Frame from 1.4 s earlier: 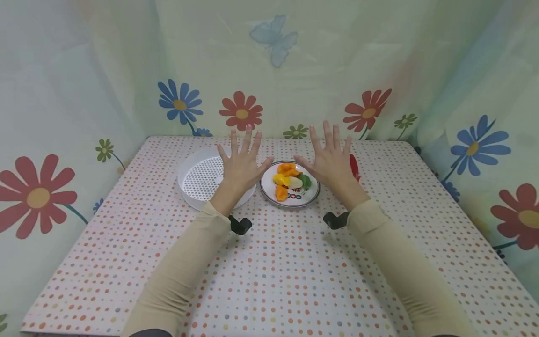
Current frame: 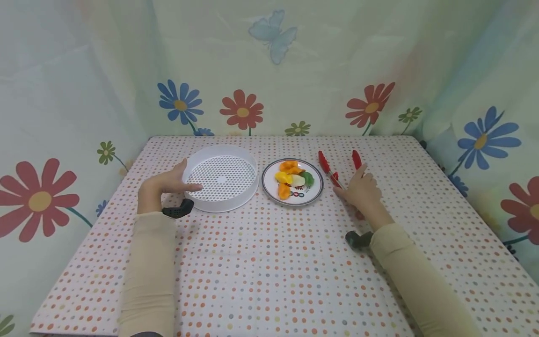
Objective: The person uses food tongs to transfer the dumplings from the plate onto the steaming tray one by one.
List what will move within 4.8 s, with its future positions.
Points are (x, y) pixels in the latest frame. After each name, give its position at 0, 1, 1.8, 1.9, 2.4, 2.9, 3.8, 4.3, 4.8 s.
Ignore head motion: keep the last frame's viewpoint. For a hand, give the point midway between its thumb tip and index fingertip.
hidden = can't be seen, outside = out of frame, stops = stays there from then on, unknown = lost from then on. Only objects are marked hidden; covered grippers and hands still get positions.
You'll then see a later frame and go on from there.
red food tongs: (344, 178) (354, 164) (356, 165) (356, 163) (358, 155) (344, 149) (320, 165) (316, 162) (310, 164)
left hand: (206, 172) (204, 178) (202, 181) (202, 181) (203, 183) (202, 182) (203, 179) (203, 177) unknown
right hand: (363, 177) (363, 178) (364, 181) (364, 181) (363, 175) (355, 169) (338, 183) (335, 181) (332, 183)

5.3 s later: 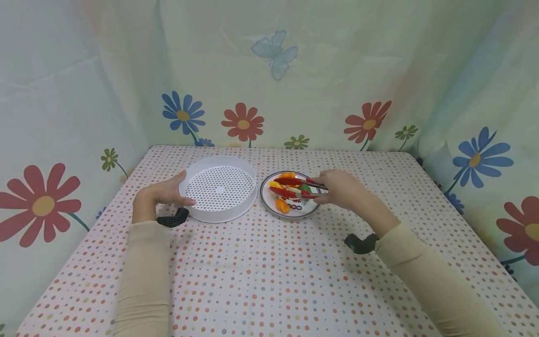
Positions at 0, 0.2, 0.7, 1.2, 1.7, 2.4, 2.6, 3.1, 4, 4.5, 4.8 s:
red food tongs: (302, 189) (297, 181) (267, 181) (251, 183) (251, 186) (269, 177) (299, 180) (313, 204) stops
yellow dumpling: (276, 185) (270, 176) (242, 177) (228, 181) (230, 186) stops
right hand: (325, 193) (321, 187) (292, 186) (273, 187) (272, 188) (296, 182) (323, 186) (339, 211) (336, 213) stops

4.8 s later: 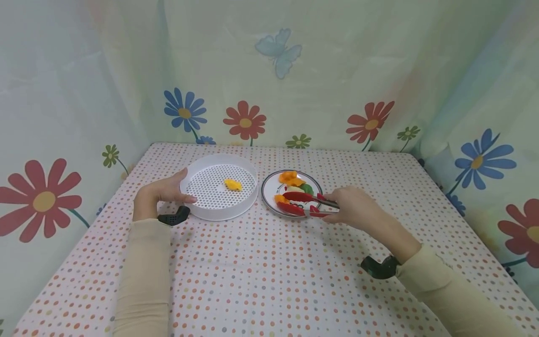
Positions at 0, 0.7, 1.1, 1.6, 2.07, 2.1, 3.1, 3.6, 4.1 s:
red food tongs: (312, 204) (312, 204) (311, 203) (299, 192) (264, 191) (263, 191) (246, 190) (246, 189) (264, 178)
orange dumpling: (281, 200) (281, 199) (279, 198) (265, 187) (232, 185) (232, 186) (221, 193) stops
right hand: (336, 211) (337, 210) (336, 210) (323, 200) (288, 198) (286, 198) (266, 192) (268, 191) (286, 183)

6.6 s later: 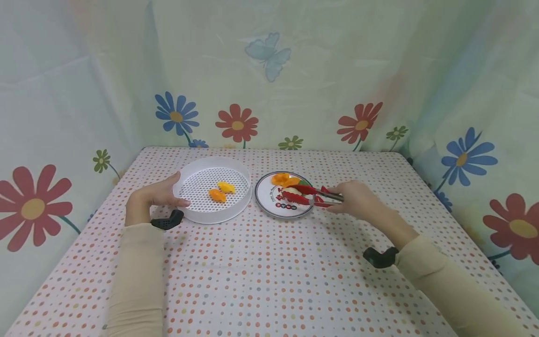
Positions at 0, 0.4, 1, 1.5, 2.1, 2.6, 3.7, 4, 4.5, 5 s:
red food tongs: (315, 196) (302, 184) (240, 189) (228, 196) (226, 198) (239, 187) (328, 191) (324, 192) stops
white dumpling: (291, 192) (279, 179) (218, 189) (206, 198) (207, 205) stops
green dumpling: (304, 185) (304, 185) (304, 185) (304, 185) (304, 185) (304, 185) (304, 185) (304, 185) (296, 188) (292, 187)
right hand: (340, 202) (327, 190) (264, 192) (248, 197) (246, 198) (264, 189) (353, 197) (350, 199) stops

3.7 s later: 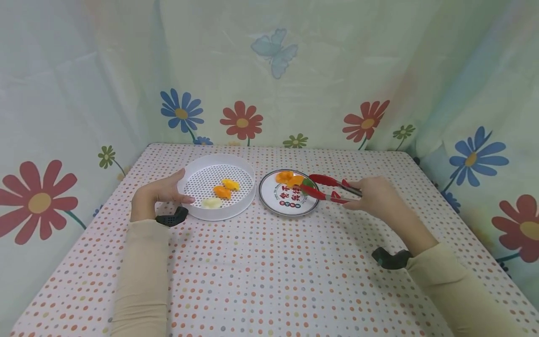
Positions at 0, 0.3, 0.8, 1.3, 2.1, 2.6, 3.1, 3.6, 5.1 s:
red food tongs: (334, 190) (329, 191) (325, 192) (326, 194) (328, 188) (282, 178) (232, 186) (227, 188) (331, 185)
green dumpling: (307, 184) (307, 184) (302, 187) (298, 186) (297, 179) (253, 173) (207, 186) (203, 188) (206, 191)
right hand: (358, 197) (355, 199) (351, 200) (352, 202) (354, 197) (308, 184) (254, 189) (247, 190) (357, 190)

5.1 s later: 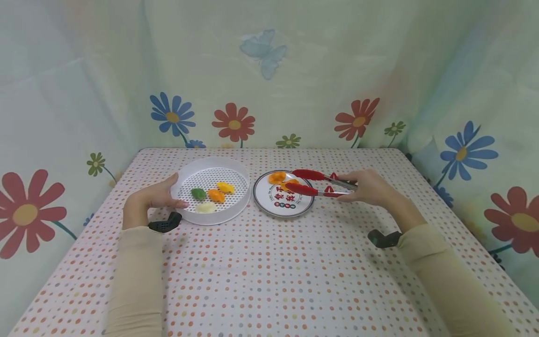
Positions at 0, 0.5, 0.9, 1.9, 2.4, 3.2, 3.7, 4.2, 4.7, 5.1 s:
red food tongs: (324, 184) (324, 186) (322, 188) (294, 177) (250, 171) (228, 180) (231, 179) (270, 173) (310, 180) (310, 184)
orange dumpling: (290, 184) (290, 184) (290, 185) (259, 175) (222, 170) (208, 183) stops
right hand: (350, 189) (348, 189) (346, 192) (320, 182) (273, 175) (249, 181) (253, 179) (292, 176) (333, 185) (333, 189)

